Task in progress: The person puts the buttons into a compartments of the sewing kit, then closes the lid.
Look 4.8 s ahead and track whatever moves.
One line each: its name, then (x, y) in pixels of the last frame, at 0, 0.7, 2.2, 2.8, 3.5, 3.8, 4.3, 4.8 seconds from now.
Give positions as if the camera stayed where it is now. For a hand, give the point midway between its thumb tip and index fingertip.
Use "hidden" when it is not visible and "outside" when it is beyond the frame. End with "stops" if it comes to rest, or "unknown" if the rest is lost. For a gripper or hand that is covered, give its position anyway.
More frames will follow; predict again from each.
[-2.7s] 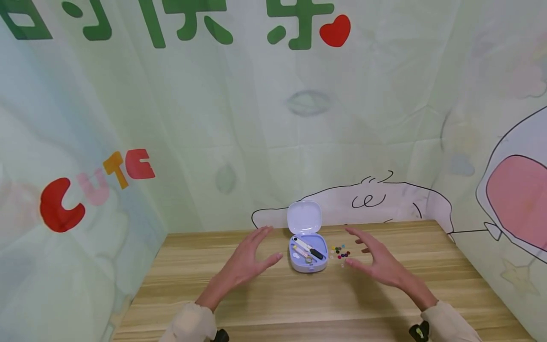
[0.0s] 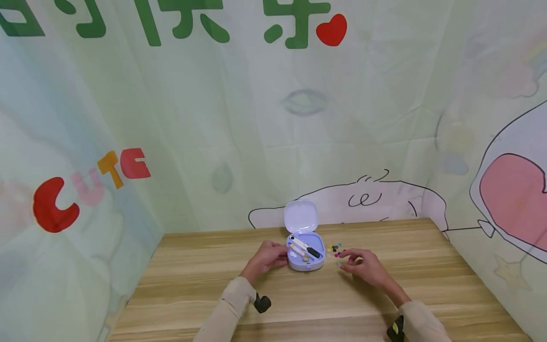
translucent white button: (338, 264) (338, 263) (338, 261) (331, 247) (317, 237) (314, 235) hidden hidden
right hand: (329, 260) (327, 262) (328, 259) (320, 245) (306, 234) (303, 231) (309, 227) (323, 230)

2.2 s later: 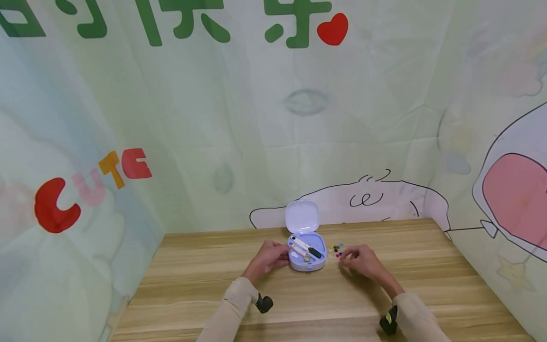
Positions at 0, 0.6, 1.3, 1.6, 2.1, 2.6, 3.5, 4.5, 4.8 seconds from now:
translucent white button: (339, 261) (332, 247) (318, 237) (315, 235) hidden hidden hidden hidden hidden
right hand: (329, 259) (321, 245) (307, 234) (304, 232) (310, 227) (324, 230) (336, 243) (336, 251) (337, 251)

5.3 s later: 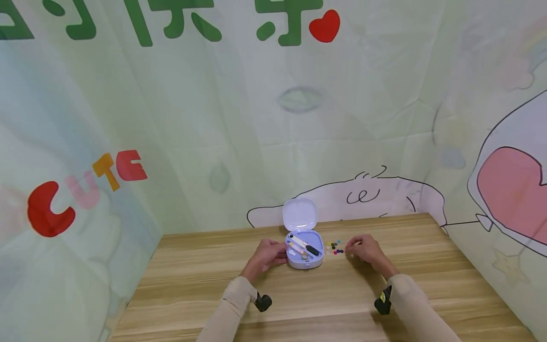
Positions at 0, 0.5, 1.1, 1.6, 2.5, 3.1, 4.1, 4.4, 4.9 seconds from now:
dark red button: (345, 249) (341, 244) (333, 237) (323, 235) (314, 238) stops
right hand: (335, 247) (331, 242) (322, 235) (313, 232) (304, 228) (310, 227) (326, 233) (329, 237) (331, 244)

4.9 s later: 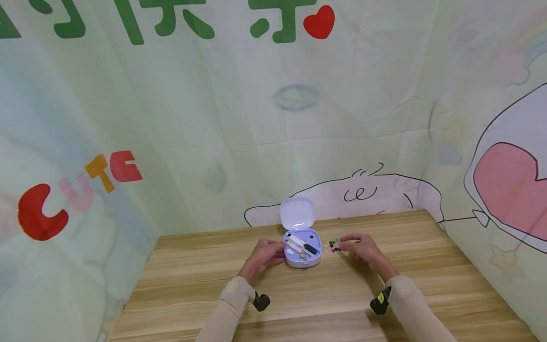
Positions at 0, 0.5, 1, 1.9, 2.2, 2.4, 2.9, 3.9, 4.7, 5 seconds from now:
dark gray-blue button: (339, 249) (339, 249) (339, 248) (340, 249) (340, 249) (340, 249) (341, 250) (328, 243) (319, 237) (316, 236)
right hand: (328, 242) (328, 247) (328, 249) (329, 250) (329, 250) (329, 251) (330, 250) (318, 241) (307, 234) (305, 233)

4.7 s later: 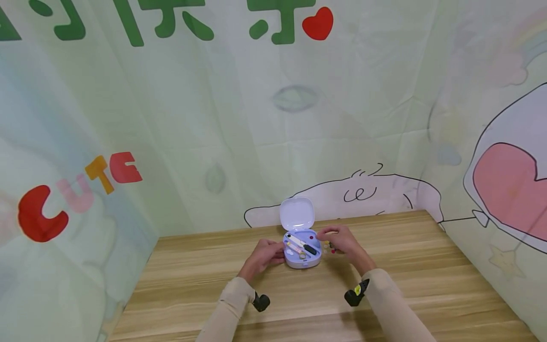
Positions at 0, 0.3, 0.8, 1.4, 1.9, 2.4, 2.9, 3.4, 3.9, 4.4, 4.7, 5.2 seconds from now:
right hand: (307, 234) (305, 233) (307, 229) (316, 229) (323, 237) (324, 246) (324, 249) stops

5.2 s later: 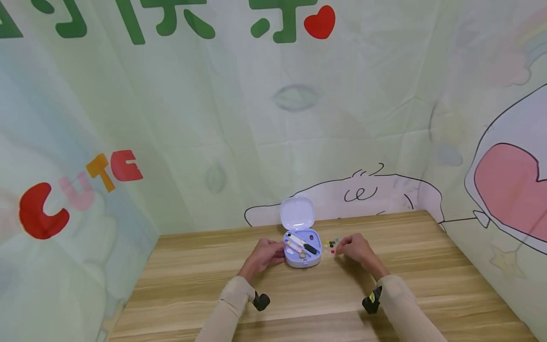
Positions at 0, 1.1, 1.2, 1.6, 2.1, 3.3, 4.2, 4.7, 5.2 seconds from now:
purple button: (337, 248) (320, 236) (318, 236) stops
right hand: (327, 250) (309, 234) (307, 233) (305, 229) (310, 228) (327, 238) (327, 242) (328, 240) (322, 234)

